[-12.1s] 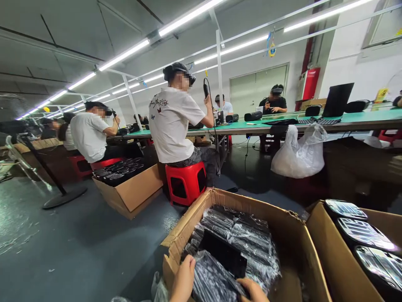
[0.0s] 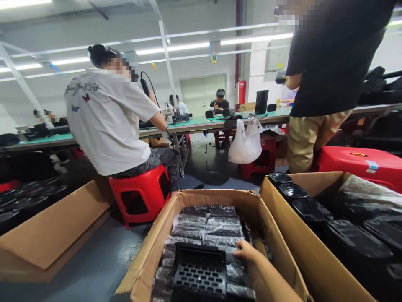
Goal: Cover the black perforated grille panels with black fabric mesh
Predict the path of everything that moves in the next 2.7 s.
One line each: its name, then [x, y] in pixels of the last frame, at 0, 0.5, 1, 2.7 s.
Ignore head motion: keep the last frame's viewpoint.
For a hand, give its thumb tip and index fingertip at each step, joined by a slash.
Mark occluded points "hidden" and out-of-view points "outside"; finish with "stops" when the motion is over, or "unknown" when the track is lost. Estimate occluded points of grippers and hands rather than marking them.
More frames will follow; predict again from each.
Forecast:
plastic-wrapped black grille panel: [226, 253] [246, 241] [257, 259] outside
right hand: [234, 251]/[235, 250] [249, 225]/[256, 232] [270, 248]/[272, 256] outside

